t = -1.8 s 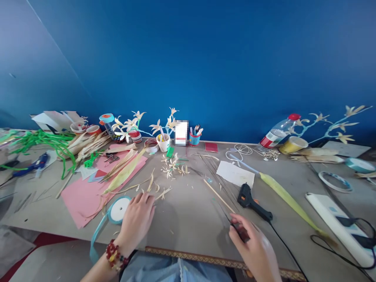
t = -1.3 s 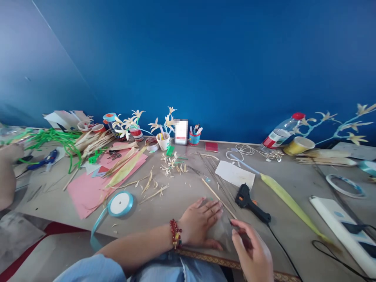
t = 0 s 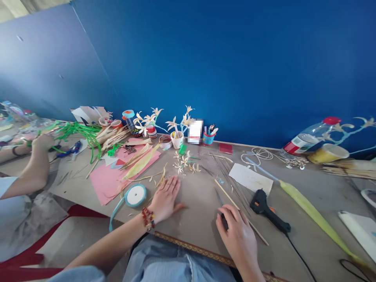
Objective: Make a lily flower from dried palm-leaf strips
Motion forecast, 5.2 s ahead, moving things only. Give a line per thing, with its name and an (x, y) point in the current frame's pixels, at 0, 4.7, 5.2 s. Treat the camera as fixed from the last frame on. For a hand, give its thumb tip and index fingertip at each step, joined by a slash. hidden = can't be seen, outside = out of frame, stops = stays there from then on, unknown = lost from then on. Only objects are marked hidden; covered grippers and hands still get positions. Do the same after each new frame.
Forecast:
water bottle with blue and orange lid: (130, 122) (130, 122) (135, 145)

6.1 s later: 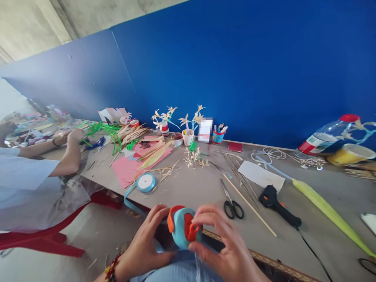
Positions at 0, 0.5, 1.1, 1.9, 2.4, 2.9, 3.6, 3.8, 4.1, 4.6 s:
water bottle with blue and orange lid: (178, 230) (184, 234) (190, 230) (180, 198) (181, 173) (180, 152) (166, 137) (161, 135) (154, 136) (172, 181)
left hand: (173, 252)/(173, 212) (177, 265)/(182, 213) (174, 279)/(185, 208) (174, 198)/(185, 184) (174, 171)/(183, 163) (173, 162)/(178, 138) (162, 156)/(156, 118) (161, 160)/(148, 115) (154, 160)/(136, 113) (165, 200)/(171, 174)
right hand: (193, 245)/(194, 230) (198, 235)/(213, 247) (201, 190)/(212, 205) unknown

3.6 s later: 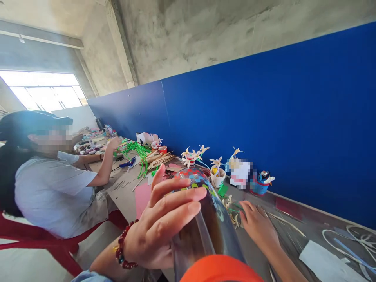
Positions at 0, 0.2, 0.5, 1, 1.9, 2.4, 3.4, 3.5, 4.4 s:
water bottle with blue and orange lid: (204, 231) (199, 231) (191, 236) outside (184, 261) (182, 243) (183, 248) (183, 250) (183, 252)
bunch of small leaf flowers on wire stems: (233, 211) (233, 211) (231, 211) (223, 209) (224, 210) (223, 209) (237, 223) (237, 224) (233, 224)
left hand: (194, 251)/(196, 208) (193, 263)/(188, 209) (184, 261)/(176, 215) outside outside/(190, 251) (174, 271)/(187, 234) outside/(188, 236) outside/(188, 238) (177, 263)/(188, 238)
right hand: (244, 211)/(238, 207) (239, 209)/(234, 207) (234, 208)/(231, 211) (235, 211)/(233, 209) (238, 213)/(236, 210) (230, 199)/(228, 198) (255, 216)/(260, 219) (252, 217)/(259, 222) (240, 226)/(241, 226)

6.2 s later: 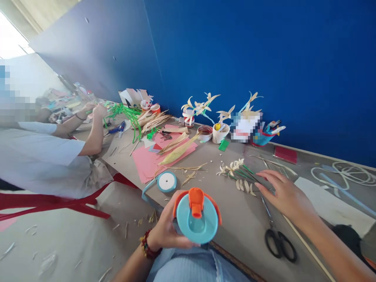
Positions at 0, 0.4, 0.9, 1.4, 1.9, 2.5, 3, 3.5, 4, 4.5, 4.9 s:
water bottle with blue and orange lid: (196, 219) (195, 201) (205, 200) (203, 197) (162, 111) (169, 106) (173, 106) stops
left hand: (200, 251)/(192, 195) (191, 246)/(184, 180) (198, 221)/(200, 185) (198, 221)/(201, 202) (159, 102)/(153, 97) (174, 104)/(168, 98) (203, 188)/(210, 187) (213, 200)/(217, 199) (190, 178)/(188, 177) (184, 162)/(186, 165) (177, 156)/(177, 151)
right hand: (259, 182)/(257, 176) (265, 184)/(261, 177) (274, 187)/(268, 180) (271, 184)/(267, 177) (279, 189)/(273, 183) (285, 219)/(278, 210) (269, 222)/(261, 220) (262, 228)/(255, 223) (263, 227)/(256, 219) (264, 224)/(256, 219) (265, 225)/(257, 220)

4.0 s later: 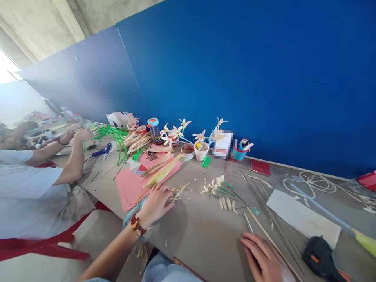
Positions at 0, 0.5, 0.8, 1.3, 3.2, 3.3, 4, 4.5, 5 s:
wide yellow-green dried leaf: (163, 172) (163, 172) (163, 172) (163, 172) (165, 169) (163, 169) (146, 180) (192, 202) (209, 203)
left hand: (173, 201)/(171, 200) (166, 185)/(169, 187) (160, 178)/(160, 173) (160, 177)/(160, 171) (159, 180)/(159, 173) (158, 177)/(158, 170) (147, 196)/(145, 188) (190, 233)/(190, 212) (199, 226)/(197, 207)

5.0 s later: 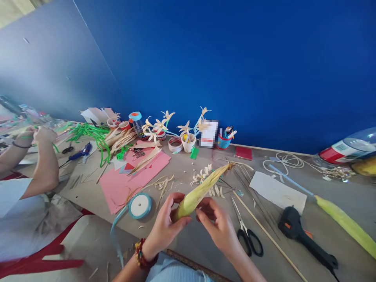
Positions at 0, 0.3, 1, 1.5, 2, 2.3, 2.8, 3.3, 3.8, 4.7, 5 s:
wide yellow-green dried leaf: (197, 194) (195, 194) (182, 196) (196, 202) (196, 203) (198, 204) (193, 205) (191, 206) (175, 202) (138, 172) hidden
narrow yellow-green leaf strip: hidden hidden hidden hidden hidden hidden hidden hidden (198, 214) (248, 221) (231, 224)
left hand: (190, 217)/(187, 199) (187, 215)/(186, 199) (181, 207)/(181, 191) (199, 217)/(198, 198) (200, 223)/(197, 201) (201, 229)/(201, 205) (194, 212)/(196, 199) (195, 209)/(197, 203) (175, 193)/(175, 186) (141, 149)/(141, 148) unknown
right hand: (197, 209)/(197, 209) (193, 210)/(193, 211) (200, 214)/(197, 210) (205, 209)/(206, 212) (207, 209)/(205, 213) (208, 204)/(204, 206) (205, 204)/(201, 211) (203, 204)/(200, 210) (208, 205)/(207, 215) (265, 215)/(268, 221) (257, 215)/(258, 220)

